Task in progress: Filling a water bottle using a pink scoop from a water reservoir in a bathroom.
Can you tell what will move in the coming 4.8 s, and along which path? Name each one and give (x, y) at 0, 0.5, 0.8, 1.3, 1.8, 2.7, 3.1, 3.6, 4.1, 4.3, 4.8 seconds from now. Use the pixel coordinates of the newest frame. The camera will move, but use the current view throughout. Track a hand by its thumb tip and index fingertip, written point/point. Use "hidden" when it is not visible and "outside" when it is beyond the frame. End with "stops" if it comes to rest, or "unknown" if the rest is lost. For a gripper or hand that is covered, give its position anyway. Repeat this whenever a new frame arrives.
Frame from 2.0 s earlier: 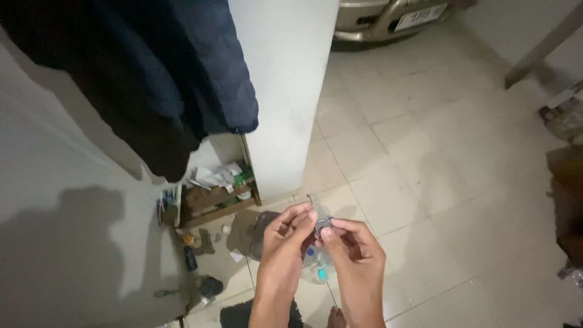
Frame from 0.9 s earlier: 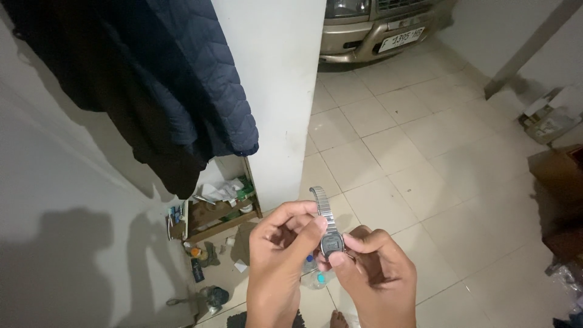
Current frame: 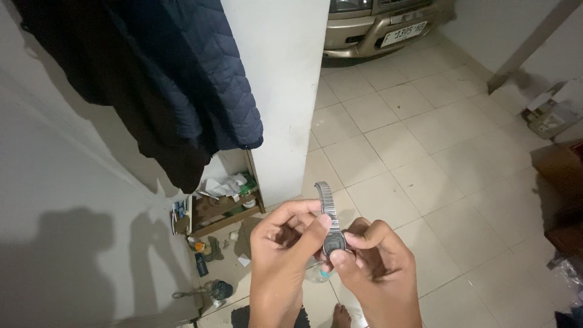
silver metal wristwatch: (334, 238) (338, 238) (341, 236) (344, 236) (347, 236) (346, 238) (342, 241) (337, 244) (322, 252) (326, 256) (329, 261)
left hand: (325, 220)/(324, 208) (329, 217)/(329, 207) (331, 216)/(332, 205) (333, 213)/(334, 205) (336, 215)/(337, 206) (335, 217)/(337, 207) (331, 220)/(334, 211) (326, 223)/(329, 215) (310, 231)/(312, 222) (316, 237)/(317, 228) (323, 259)/(322, 254)
right hand: (335, 252)/(351, 253) (338, 247)/(354, 254) (343, 248)/(359, 251) (345, 243)/(358, 250) (349, 247)/(366, 252) (346, 250)/(364, 252) (344, 253)/(361, 256) (339, 256)/(354, 257) (324, 261)/(338, 258) (330, 268)/(339, 258) (333, 269)/(335, 265)

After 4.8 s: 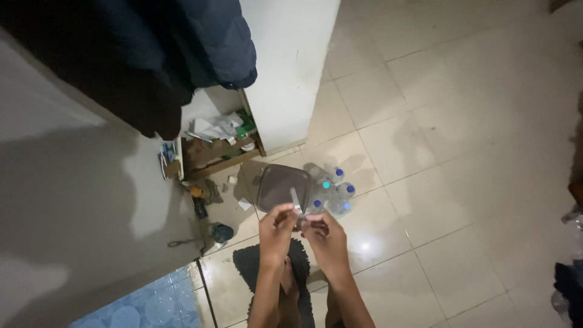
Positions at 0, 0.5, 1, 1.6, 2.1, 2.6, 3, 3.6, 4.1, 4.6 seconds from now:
silver metal wristwatch: (301, 216) (286, 212) (267, 202) (270, 213) (269, 208) (269, 208) (269, 208) hidden hidden hidden
clear plastic bottle with turquoise handle: (202, 278) (202, 278) (202, 278) (202, 278) (309, 232) (313, 250) (213, 272) outside outside outside
turquoise bottle cap: (221, 268) (221, 268) (221, 268) (221, 268) (312, 232) (320, 252) (222, 264) outside outside outside
left hand: (295, 214)/(295, 207) (282, 211)/(281, 210) (265, 202)/(262, 201) (269, 215)/(270, 218) (301, 238)/(302, 233) (312, 262)/(308, 242) (226, 281)/(206, 260) outside outside outside
right hand: (304, 226)/(307, 221) (288, 214)/(290, 211) (271, 204)/(274, 200) (282, 217)/(281, 214) (309, 236)/(316, 229) (314, 255)/(321, 250) (220, 273)/(229, 262) outside outside outside

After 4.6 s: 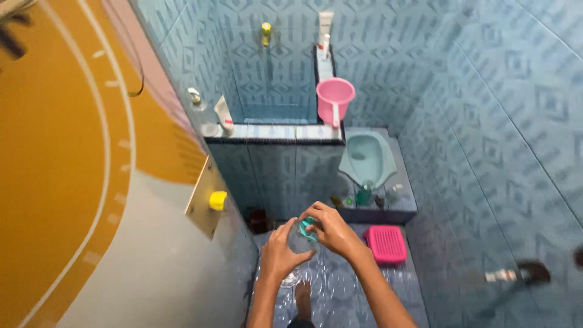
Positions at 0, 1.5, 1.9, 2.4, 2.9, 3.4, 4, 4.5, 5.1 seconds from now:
clear plastic bottle with turquoise handle: (299, 246) (269, 134) (272, 131) (283, 102) (268, 105) (261, 122) (260, 116) (265, 110) (295, 137)
turquoise bottle cap: (308, 224) (248, 124) stops
pink water scoop: (334, 99) (334, 99) (334, 99) (323, 78) (277, 111) (289, 134) (271, 139) (271, 96) (275, 108)
left hand: (314, 254)/(293, 219) (281, 156)/(254, 166) (283, 152)/(253, 161) (294, 132)/(267, 131) (283, 135)/(256, 138) (278, 145)/(259, 153) (278, 141)/(257, 150) (279, 137)/(256, 148) (287, 162)/(260, 188)
right hand: (307, 229)/(303, 220) (247, 128)/(247, 116) (297, 156)/(293, 160) (327, 100)/(326, 105) (283, 119)/(288, 120) (298, 143)/(298, 143) (284, 140)/(285, 141) (294, 102)/(293, 106) (317, 115)/(307, 114)

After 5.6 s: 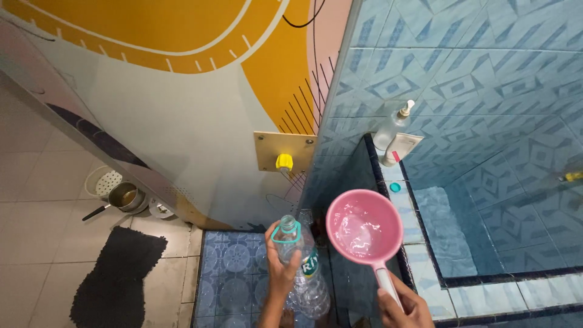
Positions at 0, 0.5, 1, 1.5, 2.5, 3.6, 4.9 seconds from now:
clear plastic bottle with turquoise handle: (302, 264) (289, 270) (292, 269) (296, 266) (296, 268) (299, 269) (303, 267)
pink water scoop: (364, 227) (345, 234) (341, 240) (343, 243) (345, 244) (347, 242) (349, 240)
left hand: (300, 251)/(281, 223) (302, 276)/(283, 241) (303, 281)/(290, 242) (308, 280)/(296, 243) (309, 280)/(296, 248) (312, 281)/(302, 251) (315, 280)/(304, 248)
right hand: (381, 295)/(380, 274) (371, 299)/(372, 278) (369, 303)/(373, 278) (370, 303)/(378, 280) (374, 305)/(380, 280) stops

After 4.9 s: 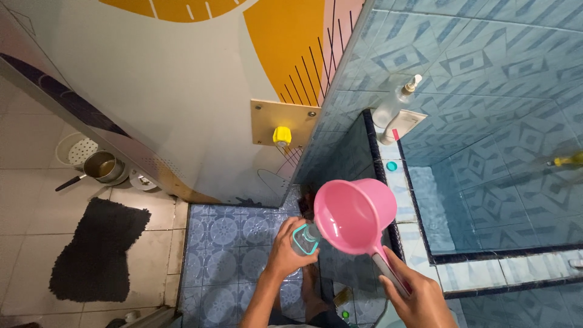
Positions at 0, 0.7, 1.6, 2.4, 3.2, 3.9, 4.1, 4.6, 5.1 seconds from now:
clear plastic bottle with turquoise handle: (305, 241) (307, 241) (308, 240) (312, 237) (314, 234) (355, 219) (360, 216) (333, 227) (319, 243)
pink water scoop: (353, 215) (354, 213) (353, 209) (353, 202) (373, 200) (436, 215) (422, 225) (408, 229) (385, 228)
left hand: (317, 253)/(307, 222) (318, 253)/(310, 224) (320, 253)/(313, 225) (324, 252)/(316, 223) (327, 243)/(318, 217) (368, 224)/(360, 202) (374, 221)/(362, 202) (324, 221)/(324, 213) (311, 234)/(308, 229)
right hand: (380, 278)/(385, 246) (379, 278)/(385, 246) (378, 279)/(382, 243) (378, 280)/(380, 240) (399, 277)/(406, 245) (431, 227)/(433, 240) (411, 228)/(410, 240) (395, 235)/(400, 239) (378, 238)/(379, 242)

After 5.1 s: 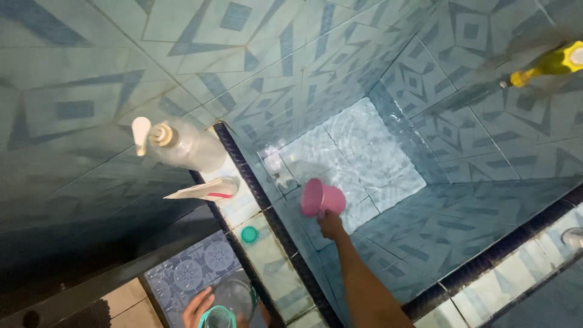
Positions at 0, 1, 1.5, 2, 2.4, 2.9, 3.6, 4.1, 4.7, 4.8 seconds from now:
clear plastic bottle with turquoise handle: (230, 305) outside outside outside outside outside outside outside outside outside
pink water scoop: (322, 200) (336, 275) outside outside outside outside outside outside outside outside
left hand: (212, 305)/(210, 295) outside outside outside outside outside outside outside outside outside
right hand: (318, 218)/(322, 220) outside outside outside outside outside outside outside outside outside

